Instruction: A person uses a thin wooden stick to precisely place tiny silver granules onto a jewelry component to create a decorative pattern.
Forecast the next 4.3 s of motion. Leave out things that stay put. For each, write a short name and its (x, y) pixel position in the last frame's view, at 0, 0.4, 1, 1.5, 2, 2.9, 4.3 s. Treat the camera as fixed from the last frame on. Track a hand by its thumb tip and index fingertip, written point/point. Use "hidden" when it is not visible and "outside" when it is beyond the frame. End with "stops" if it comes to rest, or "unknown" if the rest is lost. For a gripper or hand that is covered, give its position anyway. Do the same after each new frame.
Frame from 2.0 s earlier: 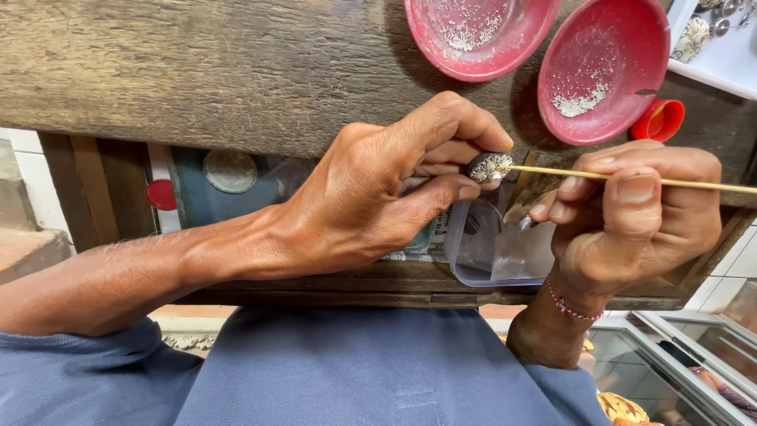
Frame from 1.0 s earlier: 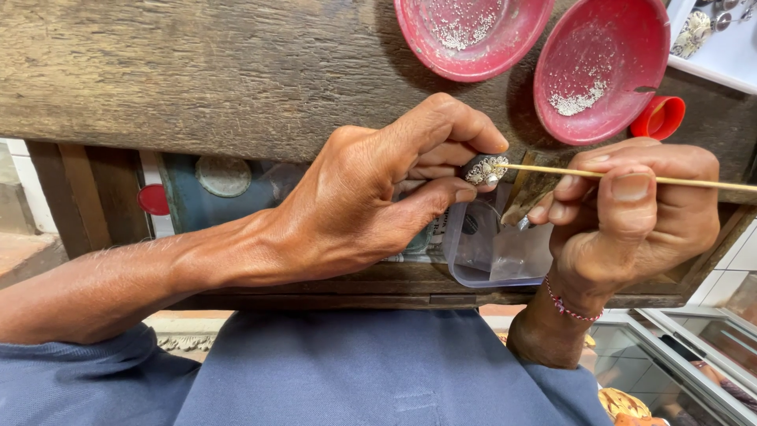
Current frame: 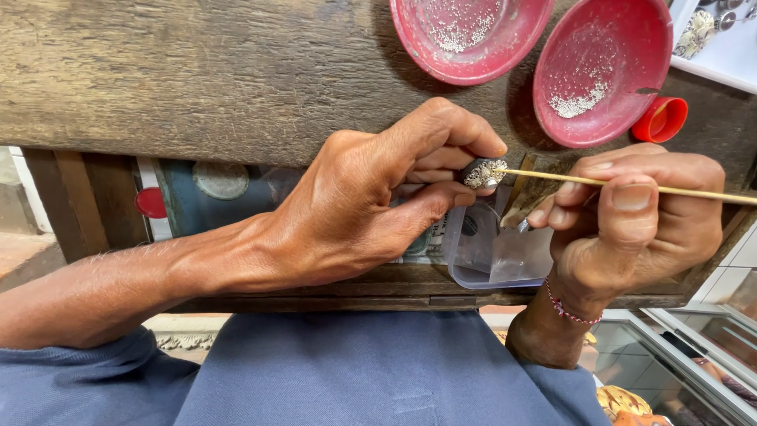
thin wooden stick: (645, 187) (643, 189) (642, 190) (641, 191) (641, 192) (640, 194) (711, 249)
dark oval jewelry piece with silver filigree: (484, 173) (484, 174) (484, 174) (484, 173) (484, 174) (484, 173) (504, 172)
left hand: (445, 188)/(489, 154) (450, 185)/(490, 153) (445, 185)/(489, 152) (441, 188)/(490, 155) (462, 193)/(488, 156) (443, 189)/(490, 152) (492, 206)/(506, 149)
right hand: (635, 173)/(610, 173) (635, 175)/(611, 174) (636, 174)/(611, 174) (637, 178)/(608, 176) (633, 179)/(610, 177) (635, 178)/(608, 178) (707, 214)/(712, 187)

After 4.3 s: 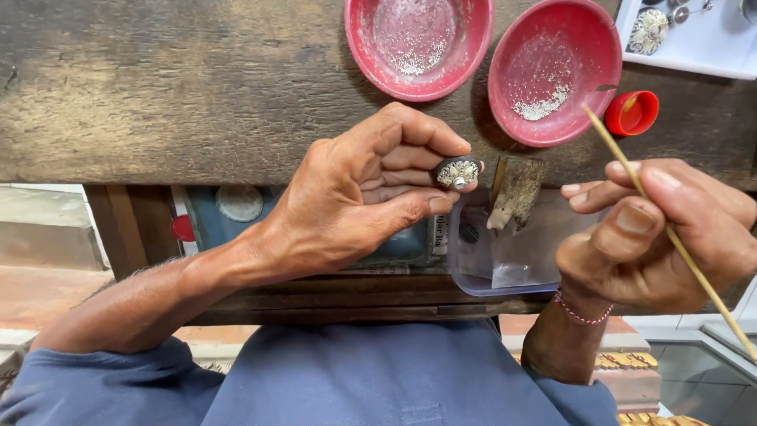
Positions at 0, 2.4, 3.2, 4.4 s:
thin wooden stick: (667, 230) hidden outside outside
dark oval jewelry piece with silver filigree: (458, 173) (453, 192) stops
left hand: (451, 204)/(457, 152) (446, 224)/(456, 180) (445, 225)/(455, 175) (438, 219)/(449, 169)
right hand: (657, 196)/(659, 169) outside/(725, 130) outside (738, 110)/(720, 117)

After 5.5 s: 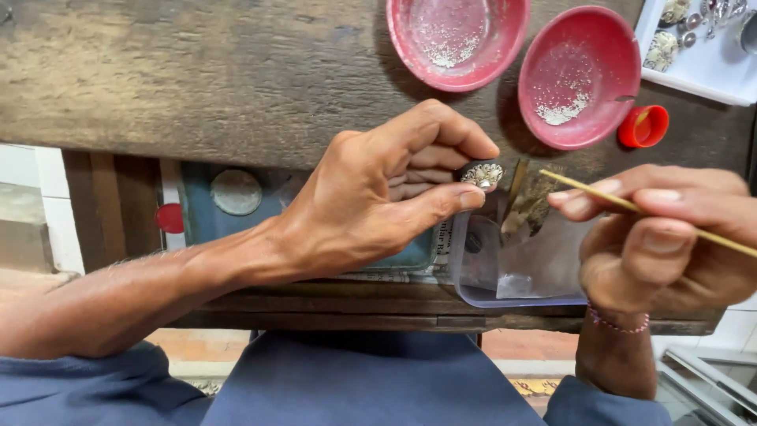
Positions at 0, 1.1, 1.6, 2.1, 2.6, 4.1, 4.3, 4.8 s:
thin wooden stick: (668, 220) (615, 231) (608, 232) (613, 233) (605, 245) (650, 153) (630, 120) (599, 112)
dark oval jewelry piece with silver filigree: (480, 175) (474, 175) (474, 175) (475, 175) (475, 175) (472, 166) (467, 163) (461, 160)
left hand: (480, 201)/(483, 158) (476, 202)/(477, 159) (473, 202)/(476, 156) (478, 203)/(475, 156) (478, 201)/(476, 155) (472, 189)/(480, 147) (469, 183)/(475, 143) (462, 179)/(469, 139)
right hand: (680, 217)/(643, 199) (599, 212)/(585, 200) (591, 214)/(574, 202) (593, 218)/(574, 201) (573, 230)/(562, 210) (635, 141)/(645, 119) (600, 120)/(613, 88) (564, 83)/(577, 87)

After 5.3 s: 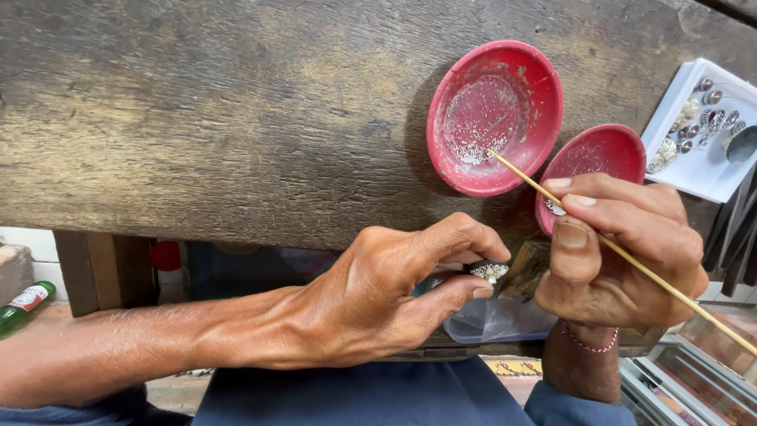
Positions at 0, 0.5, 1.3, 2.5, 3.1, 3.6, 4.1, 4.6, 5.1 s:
thin wooden stick: (610, 244) (605, 242) (604, 240) (643, 319) (629, 311) (627, 305) (632, 309) (640, 302) (637, 303)
right hand: (575, 210)/(581, 206) (570, 206)/(576, 202) (569, 205)/(575, 200) (634, 312)/(629, 293) (617, 301)/(607, 279) (617, 297)/(612, 276) (624, 300)/(614, 278) (644, 298)/(617, 270) (635, 296)/(613, 273)

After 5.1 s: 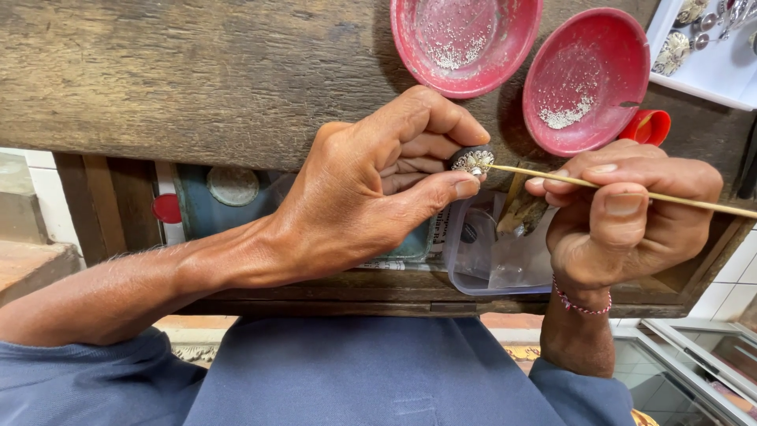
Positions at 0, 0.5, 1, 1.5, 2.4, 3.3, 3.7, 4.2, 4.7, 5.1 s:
thin wooden stick: (635, 193) (643, 184) (640, 185) (632, 193) (634, 201) (641, 183) (734, 202) outside outside outside
dark oval jewelry piece with silver filigree: (473, 160) (474, 161) (473, 163) (474, 164) (475, 159) (482, 165) (485, 163) (495, 161) stops
left hand: (476, 188)/(477, 144) (477, 188)/(477, 143) (476, 190)/(482, 146) (479, 189)/(482, 146) (480, 186)/(484, 141) (482, 189)/(491, 147) (482, 194)/(490, 143) (484, 196)/(493, 140) stops
right hand: (629, 179)/(611, 171) (640, 172)/(617, 160) (629, 172)/(614, 158) (607, 179)/(606, 164) (607, 194)/(605, 176) (620, 169)/(611, 159) (738, 183)/(715, 162) outside/(751, 165) (751, 161)/(735, 156) (748, 162)/(737, 156)

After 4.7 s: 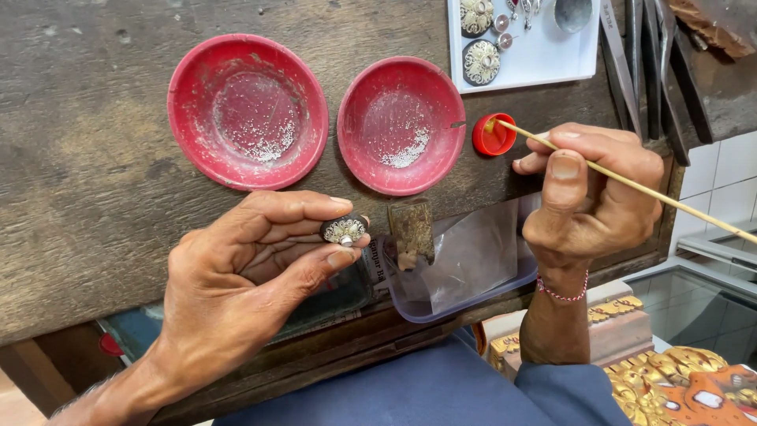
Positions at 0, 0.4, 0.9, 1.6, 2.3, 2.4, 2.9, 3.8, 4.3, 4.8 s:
thin wooden stick: (625, 181) (625, 185) (625, 181) (482, 236) (452, 265) stops
dark oval jewelry piece with silver filigree: (344, 231) (343, 228) (342, 230) (318, 236) stops
left hand: (343, 264)/(339, 211) (345, 262)/(335, 209) (347, 262)/(336, 210) (330, 258)/(321, 215) stops
right hand: (574, 150)/(571, 142) (570, 153)/(570, 143) (590, 162)/(587, 151) (463, 235)/(471, 217) (426, 259)/(440, 236) (426, 261)/(437, 237) (428, 253)/(436, 233) (434, 248)/(438, 232) (430, 248)/(436, 235) (426, 250)/(434, 235)

